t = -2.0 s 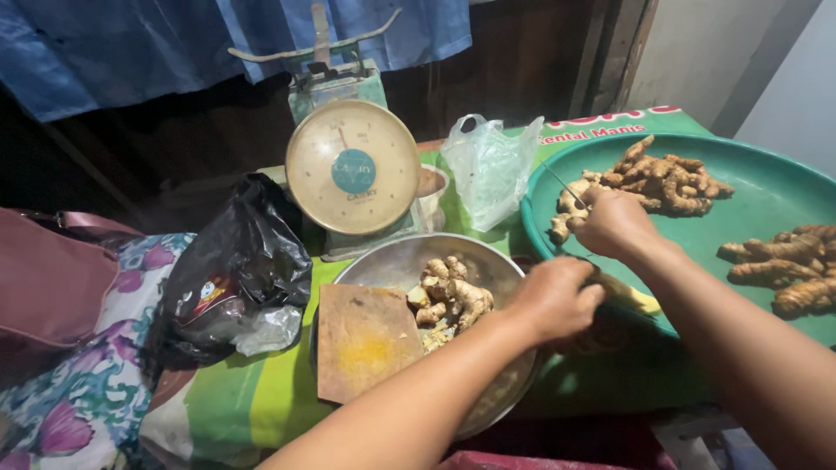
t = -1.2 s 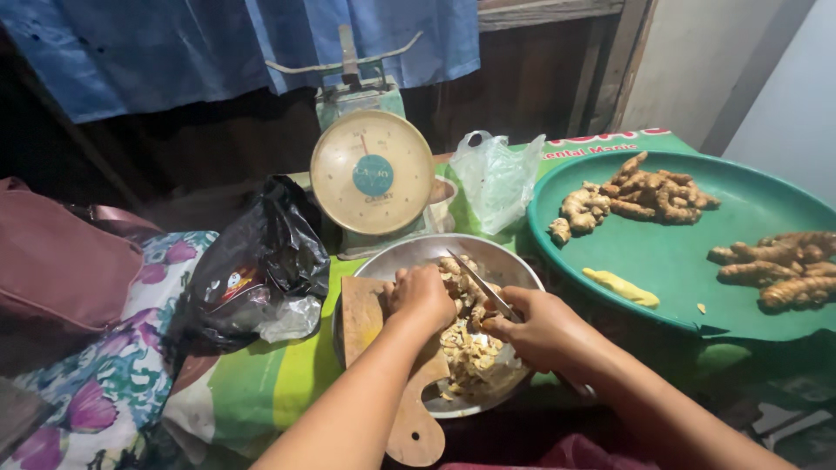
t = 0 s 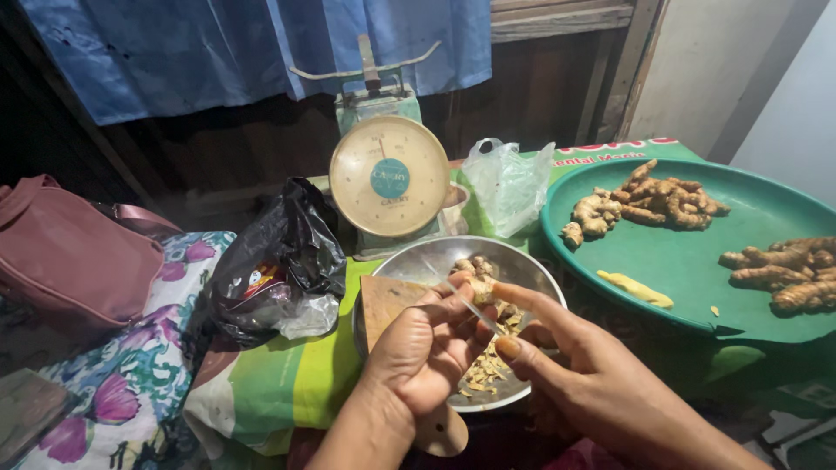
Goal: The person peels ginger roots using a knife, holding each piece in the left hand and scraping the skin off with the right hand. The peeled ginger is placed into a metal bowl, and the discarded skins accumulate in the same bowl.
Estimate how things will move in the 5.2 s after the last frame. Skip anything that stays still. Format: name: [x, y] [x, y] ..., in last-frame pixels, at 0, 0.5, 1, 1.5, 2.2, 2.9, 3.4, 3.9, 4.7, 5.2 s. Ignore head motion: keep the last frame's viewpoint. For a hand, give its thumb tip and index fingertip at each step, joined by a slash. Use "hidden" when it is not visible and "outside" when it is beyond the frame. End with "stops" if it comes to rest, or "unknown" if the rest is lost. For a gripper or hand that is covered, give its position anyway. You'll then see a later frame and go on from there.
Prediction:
kitchen knife: [496, 329] [503, 320] [501, 310] [547, 322] [521, 303] [492, 319] [486, 308] [535, 311] [483, 326] [482, 320]
small ginger piece: [475, 290] [474, 291] [478, 293] [484, 292] [469, 298] [464, 292] [466, 302] [475, 297] [456, 305] [458, 310]
left hand: [461, 290]/[467, 277] [462, 308]/[472, 284] [475, 301]/[475, 289] [467, 299]/[476, 283] [457, 301]/[463, 292] [457, 317]/[462, 296] [467, 312]/[470, 297] [467, 301]/[475, 290] [447, 302]/[454, 287] [453, 316]/[449, 297]
right hand: [509, 344]/[489, 300] [505, 334]/[502, 293] [506, 327]/[495, 300] [529, 285]/[517, 313] [536, 306]/[512, 287] [496, 334]/[477, 286] [485, 316]/[481, 299] [535, 288]/[517, 308] [490, 342]/[477, 293] [481, 332]/[480, 302]

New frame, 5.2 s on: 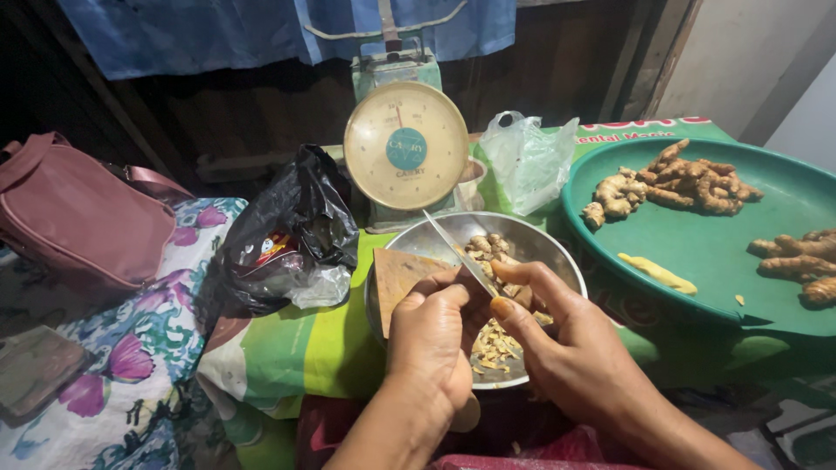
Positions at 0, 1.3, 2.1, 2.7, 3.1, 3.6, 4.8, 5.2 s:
kitchen knife: [496, 295] [527, 276] [510, 276] [507, 269] [512, 268] [508, 288] [512, 306] [509, 296]
small ginger piece: [470, 285] [478, 256] [478, 251] [485, 245] [492, 247] [485, 269] [470, 277] [488, 277]
left hand: [465, 291]/[461, 271] [473, 249]/[477, 254] [468, 253]/[471, 242] [477, 247]/[481, 236] [485, 248]/[492, 242] [477, 268]/[486, 258] [455, 263]/[462, 264] [474, 269]/[472, 258]
right hand: [495, 308]/[495, 277] [539, 250]/[520, 271] [518, 287]/[500, 252] [515, 277]/[496, 253] [507, 274]/[489, 257] [515, 301]/[499, 280] [518, 291]/[486, 284] [523, 309]/[501, 278]

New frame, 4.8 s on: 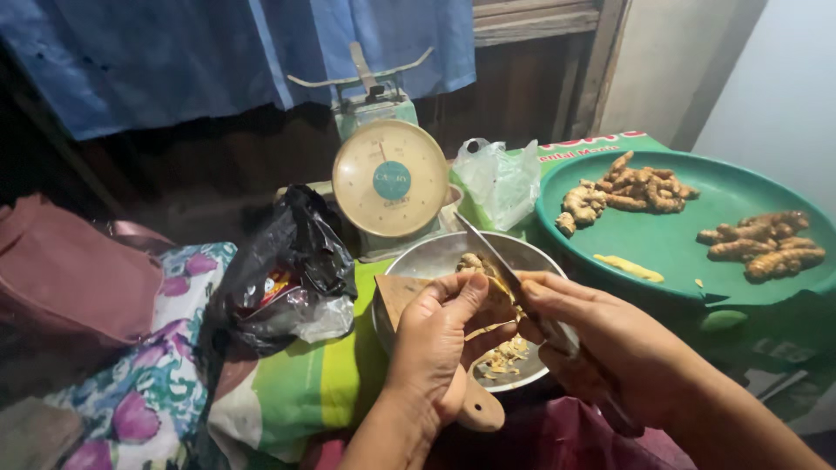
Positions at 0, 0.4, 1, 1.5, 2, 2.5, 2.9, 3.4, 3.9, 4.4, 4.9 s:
kitchen knife: [533, 309] [529, 301] [545, 295] [540, 302] [539, 295] [546, 307] [514, 310] [510, 310] [518, 308] [524, 304] [552, 325]
small ginger piece: [490, 290] [505, 288] [517, 290] [512, 304] [515, 299] [488, 288] [481, 288] [479, 288] [484, 288] [497, 299] [499, 302]
left hand: [476, 279]/[479, 280] [493, 282]/[488, 274] [504, 278]/[504, 276] [503, 284]/[506, 282] [508, 282]/[516, 281] [473, 289]/[473, 281] [473, 295]/[463, 285] [472, 297]/[459, 290] [479, 296]/[467, 284] [502, 293]/[490, 291] [490, 293]/[490, 295]
right hand: [537, 295]/[505, 294] [545, 309]/[517, 286] [553, 299]/[526, 286] [549, 302]/[524, 291] [546, 286]/[532, 298] [536, 280]/[523, 315] [525, 321]/[506, 286] [518, 328]/[495, 297] [529, 321]/[506, 290] [526, 314]/[514, 302] [548, 287]/[533, 318]

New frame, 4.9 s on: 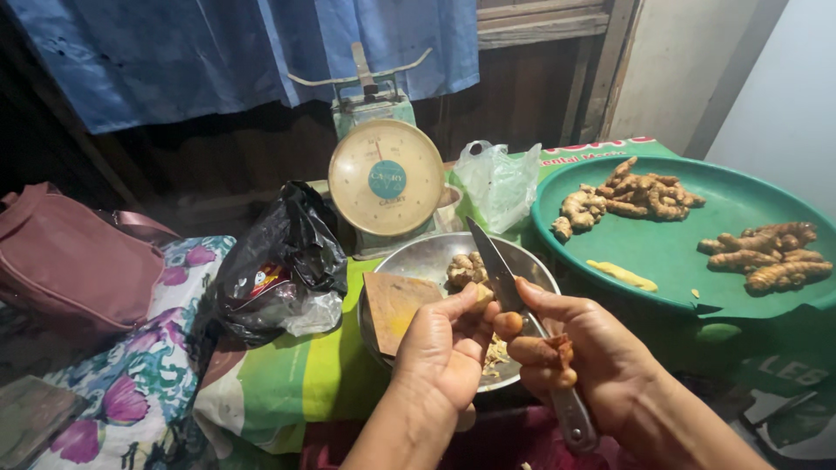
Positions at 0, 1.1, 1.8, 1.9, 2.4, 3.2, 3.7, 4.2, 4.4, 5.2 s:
kitchen knife: [525, 320] [496, 293] [502, 292] [516, 301] [527, 310] [529, 304] [504, 295] [535, 310] [501, 290] [502, 292]
small ginger piece: [479, 296] [470, 271] [475, 283] [477, 282] [479, 272] [485, 282] [482, 279] stops
left hand: [471, 286]/[472, 289] [474, 287]/[463, 268] [492, 290]/[476, 281] [491, 289]/[471, 280] [470, 279]/[464, 269] [477, 279]/[478, 272] [473, 274]/[473, 272] [463, 271]/[468, 262] [464, 271]/[468, 264] [468, 275]/[470, 266]
right hand: [523, 282]/[507, 312] [490, 303]/[483, 266] [497, 298]/[484, 280] [518, 285]/[496, 283] [519, 284]/[511, 288] [516, 285]/[489, 270] [503, 305]/[491, 278] [527, 285]/[510, 286] [513, 309]/[489, 271] [510, 304]/[490, 272]

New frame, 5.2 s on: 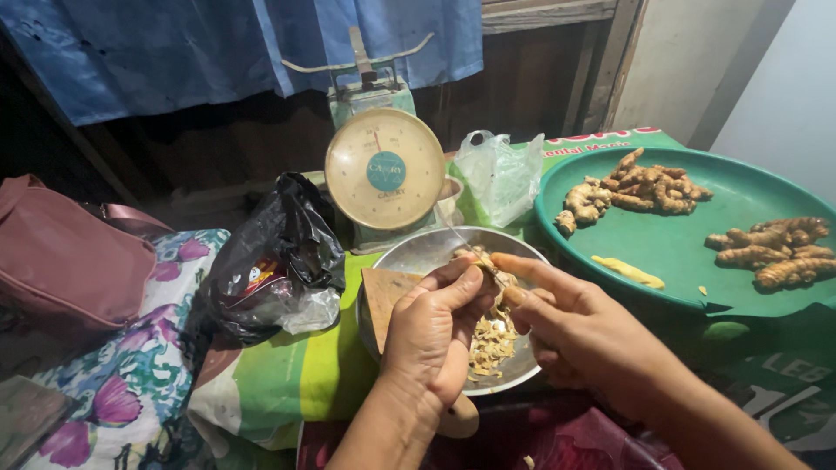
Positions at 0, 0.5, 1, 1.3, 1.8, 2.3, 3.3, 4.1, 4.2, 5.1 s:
kitchen knife: [506, 290] [513, 295] [543, 301] [507, 291] [495, 289] [524, 300] [492, 292] [495, 287] [495, 287] [514, 300]
right hand: [513, 302]/[493, 269] [508, 294]/[487, 268] [531, 272]/[517, 279] [513, 296]/[495, 277] [494, 298]/[481, 279] [519, 267]/[489, 266] [493, 308]/[471, 263] [492, 294]/[484, 265] [494, 293]/[482, 268] [512, 295]/[500, 262]

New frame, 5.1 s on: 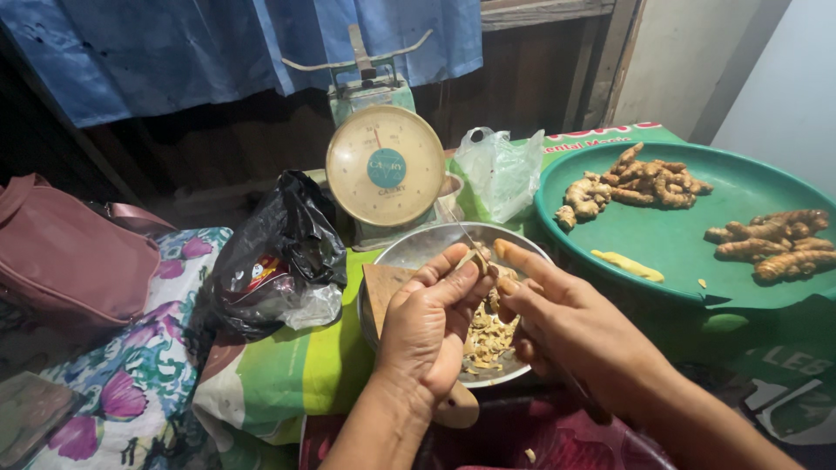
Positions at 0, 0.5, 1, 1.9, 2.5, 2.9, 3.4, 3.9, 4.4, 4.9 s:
kitchen knife: [515, 295] [496, 285] [510, 289] [501, 289] [502, 283] [505, 279] [531, 291] [493, 284] [530, 301] [496, 285]
left hand: [465, 268]/[465, 251] [468, 271]/[466, 257] [475, 271]/[476, 253] [474, 273]/[479, 248] [481, 276]/[480, 251] [487, 281]/[484, 252] [472, 277]/[467, 249] [468, 274]/[459, 254] [476, 277]/[471, 257] [466, 273]/[462, 255]
right hand: [512, 291]/[500, 258] [493, 292]/[479, 270] [506, 281]/[489, 267] [510, 299]/[491, 268] [495, 287]/[481, 273] [493, 272]/[486, 276] [530, 265]/[507, 264] [491, 292]/[471, 267] [518, 260]/[494, 269] [498, 292]/[487, 268]

